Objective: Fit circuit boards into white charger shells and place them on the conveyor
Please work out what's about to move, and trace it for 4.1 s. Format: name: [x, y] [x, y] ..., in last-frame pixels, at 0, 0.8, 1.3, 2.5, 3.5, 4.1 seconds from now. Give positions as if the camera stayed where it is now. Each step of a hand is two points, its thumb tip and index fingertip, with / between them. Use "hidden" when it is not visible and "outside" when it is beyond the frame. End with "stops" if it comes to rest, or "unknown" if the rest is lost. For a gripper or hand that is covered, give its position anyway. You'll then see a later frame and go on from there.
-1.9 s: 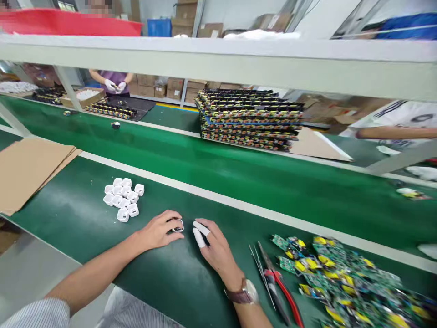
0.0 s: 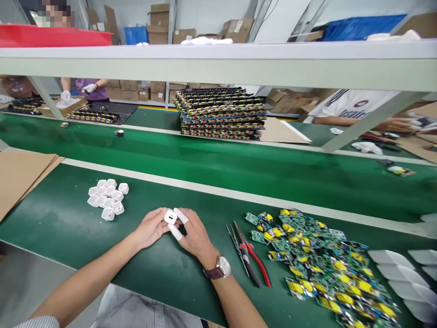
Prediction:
white charger shell: [171, 217] [178, 231] [144, 164] [235, 181] stops
white charger shell: [124, 189] [124, 189] [124, 189] [163, 213] stops
green and yellow circuit board: [253, 219] [253, 219] [253, 219] [247, 210] [181, 213] [178, 214]
left hand: [167, 208]/[171, 214] [177, 219]/[175, 220] [147, 164]/[144, 156] [164, 218]/[166, 204] stops
right hand: [174, 225]/[175, 209] [182, 218]/[176, 211] [182, 216]/[179, 208] [244, 215]/[239, 205] [182, 218]/[179, 204] [185, 221]/[176, 206]

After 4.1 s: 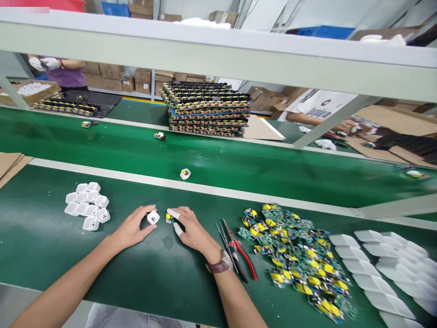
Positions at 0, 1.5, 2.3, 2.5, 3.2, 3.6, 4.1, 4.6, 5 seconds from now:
white charger shell: [153, 217] [150, 220] [150, 221] [150, 221] [151, 222] [154, 226] [160, 222] [167, 222] [167, 225]
green and yellow circuit board: [169, 218] [161, 220] [161, 220] [160, 220] [160, 220] [161, 224] [156, 220] stops
left hand: [153, 223]/[155, 207] [154, 223]/[155, 206] [154, 223]/[155, 207] [154, 224]/[156, 207] [156, 225]/[157, 209] [156, 229]/[162, 218] [152, 229]/[160, 223] stops
right hand: [176, 224]/[167, 209] [168, 227]/[165, 211] [167, 228]/[163, 212] [167, 228]/[163, 212] [165, 229]/[162, 213] [163, 232]/[164, 213] [159, 232]/[158, 217] [164, 227]/[162, 211] [171, 222]/[164, 209]

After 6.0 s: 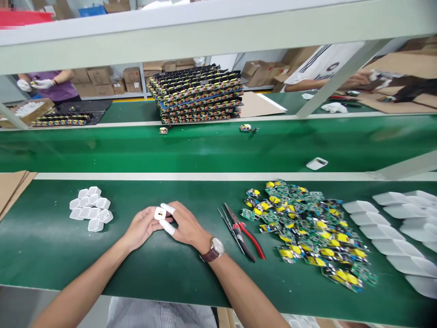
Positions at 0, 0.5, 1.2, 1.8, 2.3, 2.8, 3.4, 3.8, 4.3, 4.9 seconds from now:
white charger shell: [160, 213] [192, 236] [194, 161] stops
white charger shell: [106, 216] [106, 216] [106, 216] [125, 211] [156, 214] stops
green and yellow circuit board: [249, 215] [249, 215] [249, 215] [249, 215] [248, 207] [178, 208] [177, 205] [175, 208] [173, 212] [166, 212]
left hand: [157, 206]/[164, 210] [162, 216]/[162, 207] [139, 158]/[134, 147] [126, 218]/[126, 217] [157, 223]/[158, 219] [156, 218]/[156, 203] [159, 218]/[159, 203] [159, 218]/[158, 202] [157, 218]/[156, 198] [157, 216]/[154, 198]
right hand: [166, 220]/[163, 205] [169, 209]/[168, 203] [172, 211]/[167, 203] [165, 217]/[165, 209] [255, 218]/[243, 205] [180, 212]/[176, 202] [179, 211]/[175, 198] [176, 214]/[174, 199] [179, 216]/[168, 204] [171, 220]/[165, 206]

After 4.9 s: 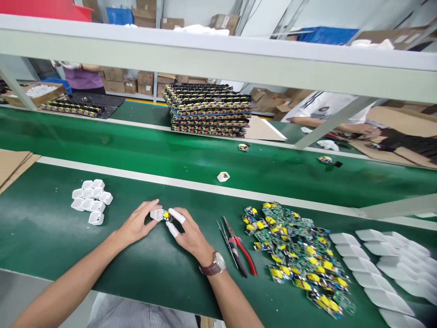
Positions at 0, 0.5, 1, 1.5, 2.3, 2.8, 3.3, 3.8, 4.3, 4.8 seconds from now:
white charger shell: [157, 214] [157, 216] [157, 216] [159, 218] [171, 219] [177, 225] [176, 222] [165, 216] [149, 166] [179, 177]
green and yellow circuit board: [167, 215] [166, 216] [165, 216] [163, 218] [165, 215] [163, 213] [161, 211] [160, 209] hidden hidden
left hand: [158, 218]/[158, 200] [160, 220]/[160, 202] [160, 221]/[161, 202] [161, 225]/[162, 208] [161, 223]/[169, 218] [161, 213]/[165, 212] [163, 214]/[167, 215] [161, 210]/[163, 206] [145, 164]/[142, 151] [108, 202]/[104, 203]
right hand: [172, 224]/[169, 209] [171, 225]/[167, 209] [171, 226]/[168, 208] [167, 228]/[163, 215] [176, 218]/[170, 207] [167, 225]/[167, 209] [166, 226]/[169, 210] [172, 222]/[170, 211] [174, 220]/[170, 212] [170, 224]/[170, 227]

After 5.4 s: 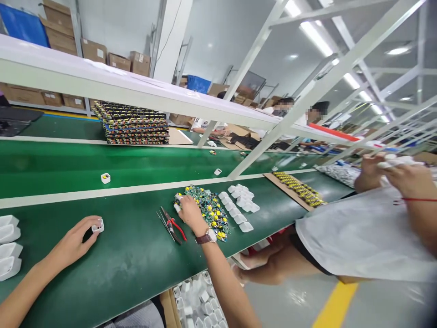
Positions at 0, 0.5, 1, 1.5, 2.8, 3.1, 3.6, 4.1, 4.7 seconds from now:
white charger shell: [98, 225] [96, 230] [97, 229] [99, 231] [105, 234] [106, 236] [110, 236] [111, 239] [112, 240]
green and yellow circuit board: [178, 198] [165, 198] [120, 222] [119, 229] [109, 229] [107, 231] stops
left hand: [97, 231]/[101, 225] [94, 234]/[99, 220] [93, 235]/[97, 216] [99, 235]/[99, 213] [101, 235]/[102, 217] [103, 236]/[104, 218] [104, 238]/[104, 220] [104, 240]/[105, 223] [105, 239]/[105, 226]
right hand: [176, 205]/[174, 199] [164, 198]/[162, 191] [118, 227]/[114, 215] [124, 229]/[116, 222] [114, 234]/[104, 222] [114, 236]/[103, 223] [111, 238]/[104, 225] [110, 241]/[103, 229] [111, 241]/[102, 232]

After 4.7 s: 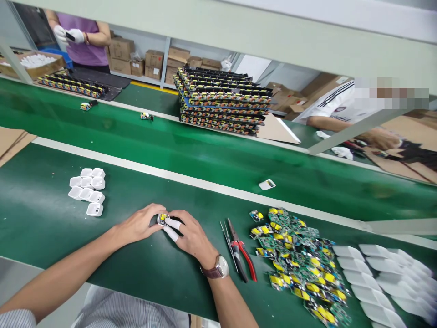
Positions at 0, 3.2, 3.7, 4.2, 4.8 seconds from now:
white charger shell: [163, 219] [172, 158] stops
white charger shell: [95, 210] [88, 218] [148, 204] [151, 201] [153, 208]
green and yellow circuit board: [256, 216] [256, 216] [256, 216] [218, 211] [174, 206]
left hand: [162, 224]/[165, 210] [87, 231]/[83, 221] [150, 209]/[153, 203] [153, 207]/[152, 187] [152, 214]/[156, 194]

